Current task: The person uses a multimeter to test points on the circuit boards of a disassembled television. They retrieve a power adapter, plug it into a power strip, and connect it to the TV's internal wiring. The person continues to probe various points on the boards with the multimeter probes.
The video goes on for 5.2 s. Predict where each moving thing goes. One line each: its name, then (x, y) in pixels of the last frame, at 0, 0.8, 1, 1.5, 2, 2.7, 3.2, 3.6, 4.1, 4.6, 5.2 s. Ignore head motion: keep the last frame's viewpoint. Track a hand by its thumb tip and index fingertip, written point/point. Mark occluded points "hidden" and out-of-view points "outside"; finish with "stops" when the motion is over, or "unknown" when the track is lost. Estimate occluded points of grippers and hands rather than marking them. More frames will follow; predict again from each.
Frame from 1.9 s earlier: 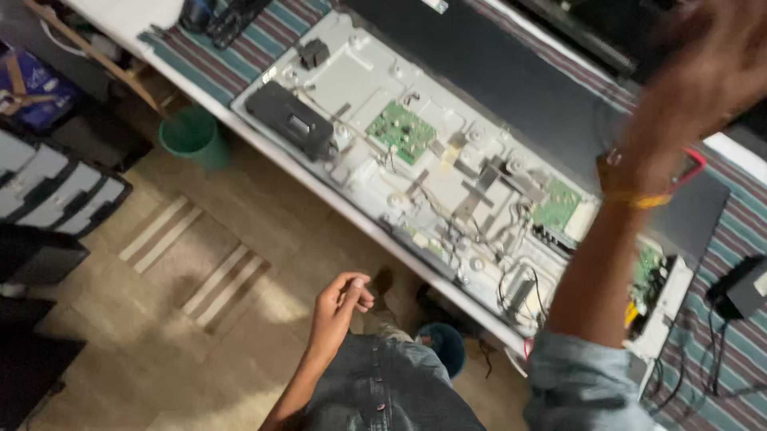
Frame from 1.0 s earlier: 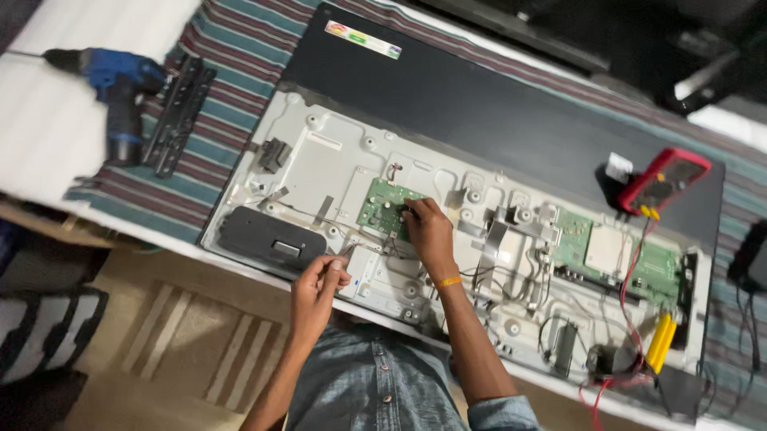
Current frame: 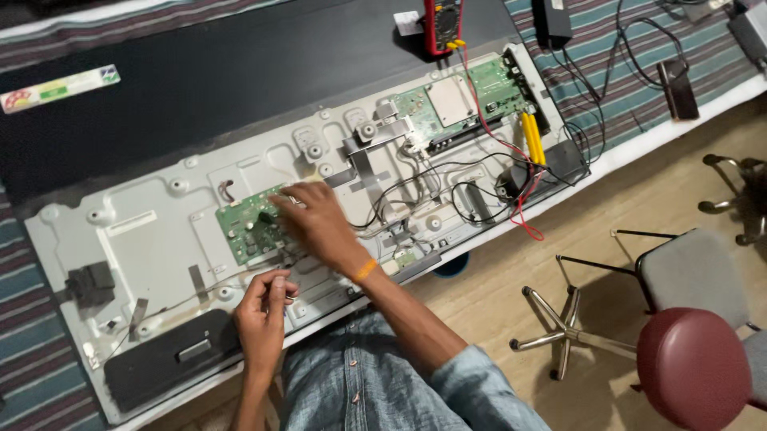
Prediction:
yellow probe with black lead: (529, 139) (579, 109) (593, 87) outside (380, 134) (323, 143) (320, 141) (337, 146) stops
yellow probe with red lead: (537, 140) (589, 109) (613, 87) outside (556, 28) (528, 85) (538, 87) (546, 82) (475, 42) (454, 19) (569, 40)
left hand: (280, 281)/(287, 274) (492, 186)/(488, 165) (549, 125)/(586, 96) outside (395, 133)/(383, 123) (335, 144)/(323, 138) (336, 145)/(318, 139) (348, 150)/(335, 141) (333, 198)/(317, 191) (336, 200)/(329, 196) (320, 211)/(312, 207)
right hand: (294, 216)/(287, 198) (565, 120)/(583, 110) (599, 113)/(623, 90) outside (552, 21)/(541, 15) (518, 87)/(513, 66) (532, 84)/(521, 69) (535, 72)/(528, 71) (478, 41)/(477, 20) (454, 33)/(462, 34) (562, 23)/(537, 33)

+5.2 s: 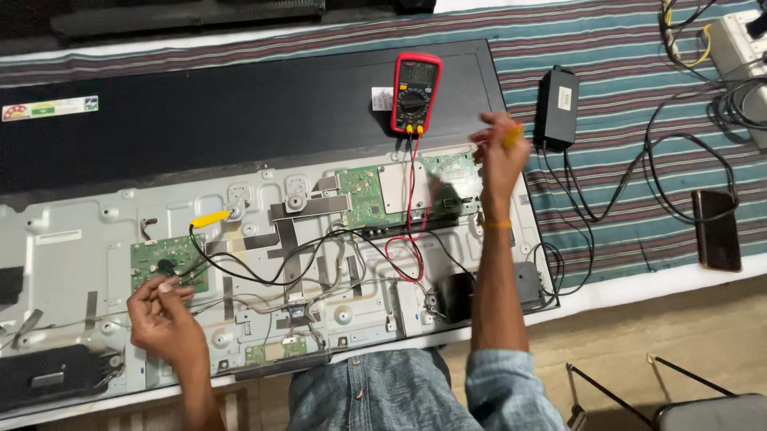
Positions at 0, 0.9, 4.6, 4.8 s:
yellow probe with red lead: (512, 136) (448, 105) (501, 202) (498, 205)
left hand: (166, 285)/(162, 279) (167, 319)/(166, 316) unknown
right hand: (500, 117)/(481, 120) (421, 105)/(442, 93) (488, 183)/(496, 179) (487, 186)/(494, 183)

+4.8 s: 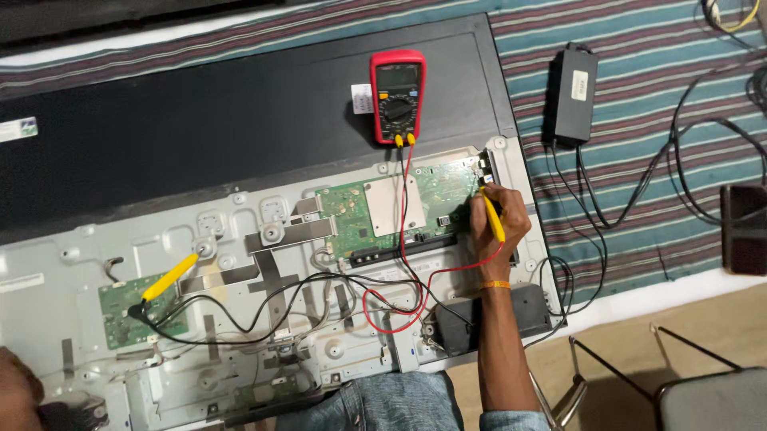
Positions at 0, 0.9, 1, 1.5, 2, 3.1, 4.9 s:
yellow probe with red lead: (493, 217) (504, 217) (510, 220) (490, 217) (481, 222) stops
left hand: outside/(14, 365) outside (2, 329)/outside outside outside outside/(5, 347) outside
right hand: (481, 195)/(488, 192) (483, 206)/(498, 205) (482, 206)/(494, 209) (467, 206)/(481, 202) (468, 201)/(477, 200) stops

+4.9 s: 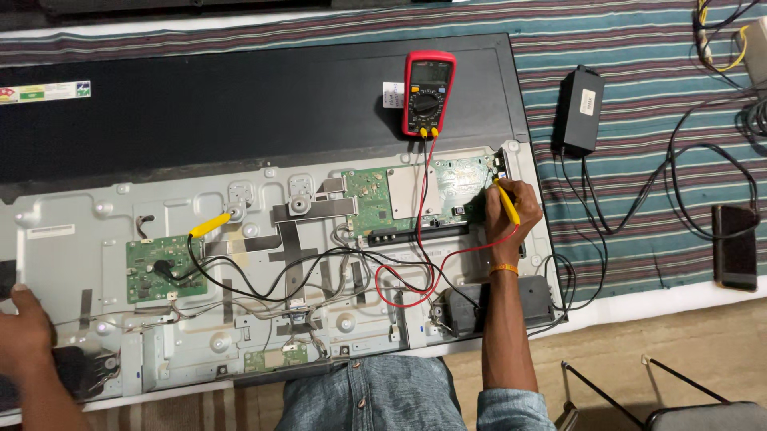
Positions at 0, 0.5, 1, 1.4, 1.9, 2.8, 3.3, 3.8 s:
left hand: (22, 287)/(12, 306) (25, 291)/(10, 306) (23, 287)/(27, 315) (23, 287)/(25, 311) (22, 289)/(29, 305) (20, 295)/(5, 309) (22, 296)/outside (21, 301)/outside

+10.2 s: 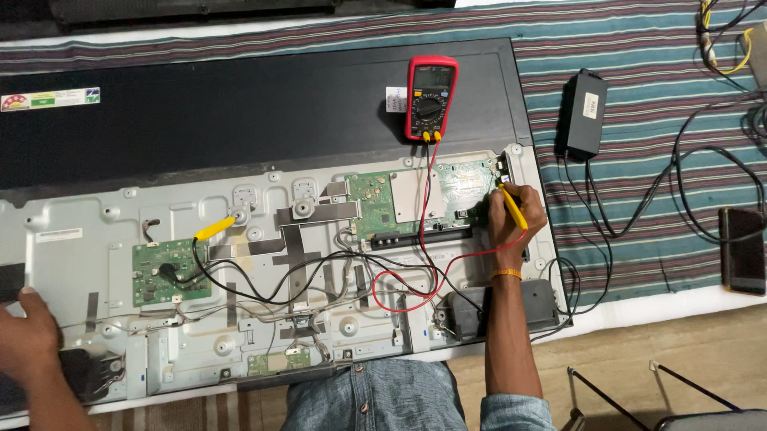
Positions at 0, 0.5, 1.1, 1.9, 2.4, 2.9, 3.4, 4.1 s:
left hand: (29, 293)/(15, 306) (28, 293)/(18, 307) (29, 291)/(11, 303) (29, 295)/(16, 308) (29, 296)/(15, 307) (31, 294)/(23, 304) (30, 292)/(16, 307) (216, 283)/(201, 263)

